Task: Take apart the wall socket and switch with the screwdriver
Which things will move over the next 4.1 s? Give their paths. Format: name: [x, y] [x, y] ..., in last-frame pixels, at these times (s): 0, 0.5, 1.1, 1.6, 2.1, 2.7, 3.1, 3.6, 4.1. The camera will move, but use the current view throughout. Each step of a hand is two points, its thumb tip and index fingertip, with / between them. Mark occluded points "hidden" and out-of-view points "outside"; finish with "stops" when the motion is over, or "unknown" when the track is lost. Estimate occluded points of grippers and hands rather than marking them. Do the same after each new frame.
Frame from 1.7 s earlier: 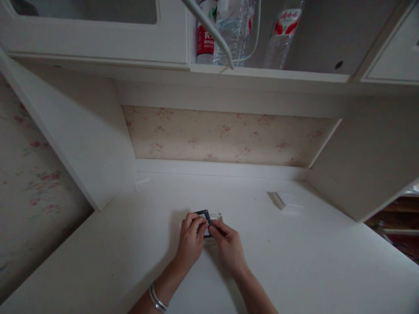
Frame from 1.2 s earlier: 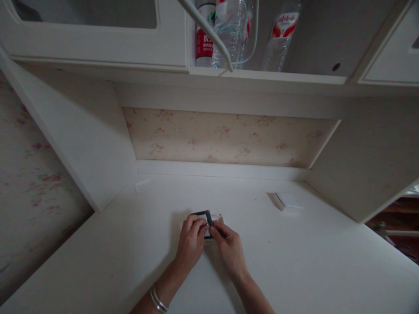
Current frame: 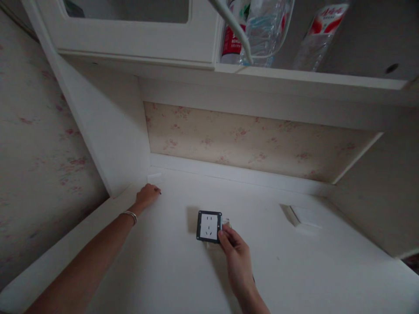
white socket with dark frame: [209, 227] [210, 226] [181, 193] [167, 175] [172, 175] [169, 173] stops
cream socket back box: [215, 244] [215, 244] [215, 244] [215, 244] [215, 244] [215, 244] [231, 239] [190, 184] [184, 175]
left hand: [159, 192]/[159, 193] [167, 196]/[168, 198] [179, 196]/[179, 202] [162, 176]/[161, 179] [167, 174]/[166, 176] [164, 171]/[165, 174] [217, 253]/[223, 246] [182, 190]/[186, 190] [173, 180]/[180, 179]
right hand: [221, 232]/[218, 225] [223, 231]/[220, 224] [224, 229]/[217, 228] [226, 227]/[221, 232] [241, 224]/[237, 225] [249, 223]/[244, 225] [255, 247]/[252, 242] [240, 264]/[240, 249] [240, 262]/[240, 248]

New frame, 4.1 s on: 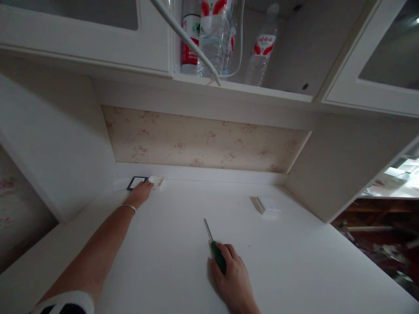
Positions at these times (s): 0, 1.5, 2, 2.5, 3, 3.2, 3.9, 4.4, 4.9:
wall switch body with back box: [267, 207] [263, 205] [207, 223] [184, 238] [182, 238] stops
white switch cover frame: [269, 203] [265, 202] [207, 219] [184, 234] [181, 236] stops
white switch rocker: hidden hidden [211, 217] [189, 233] [187, 233] stops
white switch rocker: hidden hidden [204, 218] [181, 235] [178, 235] stops
left hand: [145, 190]/[154, 187] [167, 246]/[171, 241] [172, 257]/[172, 235] [172, 262]/[171, 232] [172, 253]/[174, 232] [171, 252]/[173, 232] stops
right hand: [215, 259]/[215, 245] [260, 204]/[277, 202] [206, 230]/[219, 214] [181, 250]/[196, 231] [188, 251]/[196, 235] [189, 250]/[195, 235] [191, 248]/[193, 236] stops

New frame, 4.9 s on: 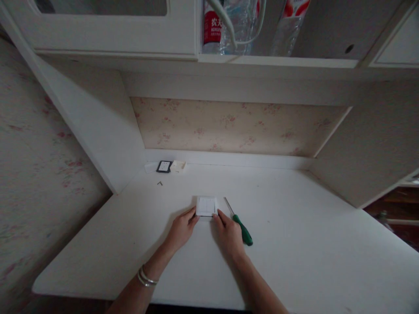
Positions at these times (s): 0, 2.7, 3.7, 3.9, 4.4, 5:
green-handled screwdriver: [241, 226] [234, 217] [248, 212] [244, 209] [238, 206] [248, 213]
white switch cover frame: [206, 206] [191, 169] stops
left hand: [198, 217]/[201, 205] [203, 219]/[198, 194] [212, 225]/[211, 204] stops
right hand: [217, 215]/[216, 210] [229, 228]/[230, 217] [254, 206]/[255, 208] [250, 203]/[250, 204] [241, 199]/[242, 202] [255, 204]/[259, 217]

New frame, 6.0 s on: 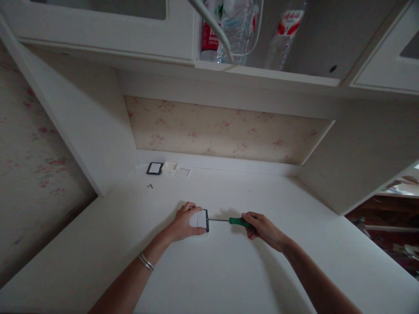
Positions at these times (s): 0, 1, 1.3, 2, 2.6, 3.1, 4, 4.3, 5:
green-handled screwdriver: [237, 222] [234, 224] [232, 227] [232, 217] [225, 207] [231, 214] [250, 213] [226, 199] [196, 195]
white switch rocker: [202, 219] [173, 195] [182, 188] [188, 181] stops
white switch rocker: [194, 219] [194, 217] [194, 217] [194, 217] [194, 217] [193, 210] [179, 183] stops
left hand: [204, 233]/[204, 211] [176, 200]/[171, 189] [185, 195]/[183, 185] [194, 206]/[195, 198] [193, 230]/[198, 213] [194, 219]/[196, 204] [188, 204]/[189, 195] [191, 232]/[191, 205] [192, 236]/[194, 210]
right hand: [244, 213]/[244, 224] [244, 219]/[240, 226] [243, 221]/[239, 228] [241, 210]/[239, 215] [228, 200]/[229, 208] [238, 205]/[237, 214] [259, 201]/[257, 202] [240, 180]/[230, 190] [198, 178]/[195, 189]

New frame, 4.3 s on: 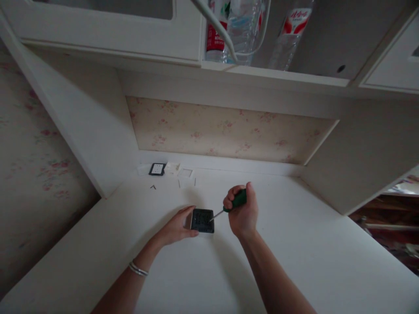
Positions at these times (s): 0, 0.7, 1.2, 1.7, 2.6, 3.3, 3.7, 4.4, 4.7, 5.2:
green-handled screwdriver: [234, 203] [202, 198] [203, 198] [192, 198] [193, 201] [193, 201] [193, 202] [192, 201] stops
right hand: [248, 184]/[238, 194] [204, 181]/[201, 192] [204, 181]/[201, 192] [187, 185]/[186, 186] [186, 192]/[193, 189] [186, 190]/[190, 190] [188, 192]/[187, 188] [187, 191]/[184, 188] [187, 189]/[188, 188] [189, 199]/[183, 190]

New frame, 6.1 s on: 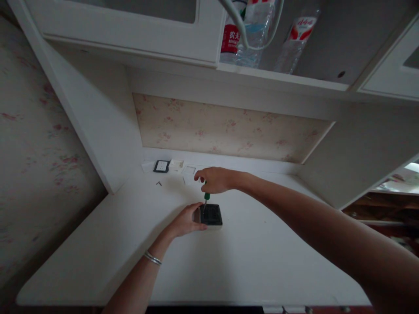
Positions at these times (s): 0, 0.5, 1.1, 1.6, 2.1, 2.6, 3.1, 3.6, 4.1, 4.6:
green-handled screwdriver: [207, 194] [203, 191] [205, 190] [207, 194] [205, 192] [206, 192] [207, 194] [208, 192] [218, 190] [227, 195]
right hand: [203, 188]/[194, 180] [200, 196]/[197, 190] [205, 194]/[198, 188] [206, 192]/[201, 188] [202, 193]/[201, 187] [206, 194]/[198, 185] [205, 190]/[202, 186] [206, 192]/[201, 184] [219, 185]/[217, 184] [229, 189]/[227, 189]

